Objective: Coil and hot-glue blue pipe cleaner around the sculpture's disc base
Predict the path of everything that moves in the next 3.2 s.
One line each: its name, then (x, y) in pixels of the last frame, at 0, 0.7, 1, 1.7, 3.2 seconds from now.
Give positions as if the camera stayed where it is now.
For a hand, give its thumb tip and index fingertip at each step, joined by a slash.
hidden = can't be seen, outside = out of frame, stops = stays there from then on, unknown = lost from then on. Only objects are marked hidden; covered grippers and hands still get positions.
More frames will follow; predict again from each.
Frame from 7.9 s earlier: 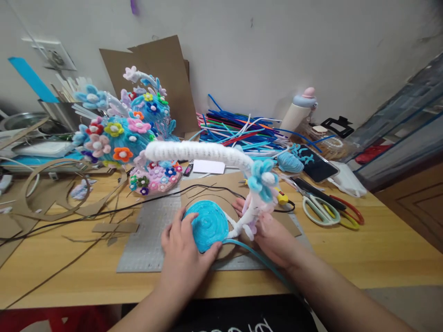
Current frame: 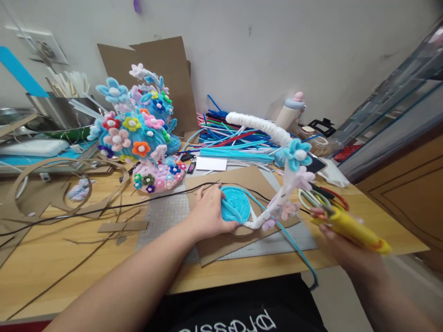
long light-blue pipe cleaner: (282, 229) (278, 220) stops

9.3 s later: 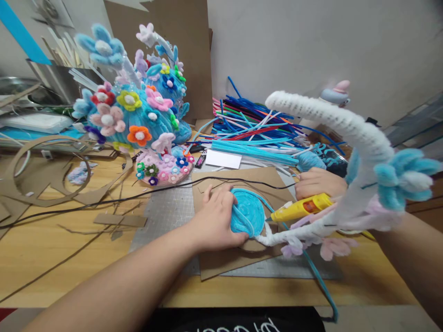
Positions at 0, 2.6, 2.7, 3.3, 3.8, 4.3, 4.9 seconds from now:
white arched pipe-cleaner sculpture with flowers and blue disc base: (347, 207) (331, 210) (333, 210) (332, 208) (329, 209) (336, 209) (340, 210)
long light-blue pipe cleaner: (307, 256) (308, 251) (309, 251) (337, 225) (343, 234) (349, 248) (348, 251)
left hand: (246, 238)/(239, 209) (247, 237)/(239, 207) (247, 237)/(239, 206) (248, 236)/(245, 191) (248, 237)/(246, 198) (249, 239)/(246, 204) (241, 242)/(254, 248)

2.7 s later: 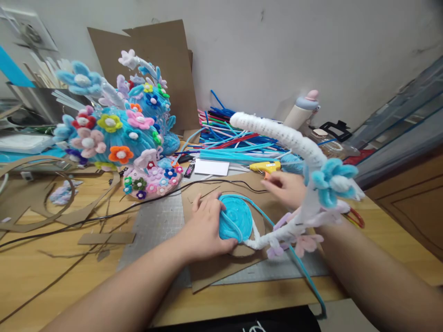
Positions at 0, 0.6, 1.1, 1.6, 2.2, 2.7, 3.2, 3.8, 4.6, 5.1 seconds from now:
long light-blue pipe cleaner: (292, 251) (317, 223) (318, 231) (324, 244) (326, 247) (325, 247) (324, 247) (325, 247) (319, 257) (320, 257)
left hand: (236, 243)/(227, 213) (237, 242)/(231, 198) (237, 243)/(233, 204) (237, 245)/(234, 210) (229, 249)/(242, 253) (228, 249)/(244, 250) (231, 249)/(246, 250) (235, 251)/(244, 254) (235, 240)/(241, 248) (236, 245)/(242, 249)

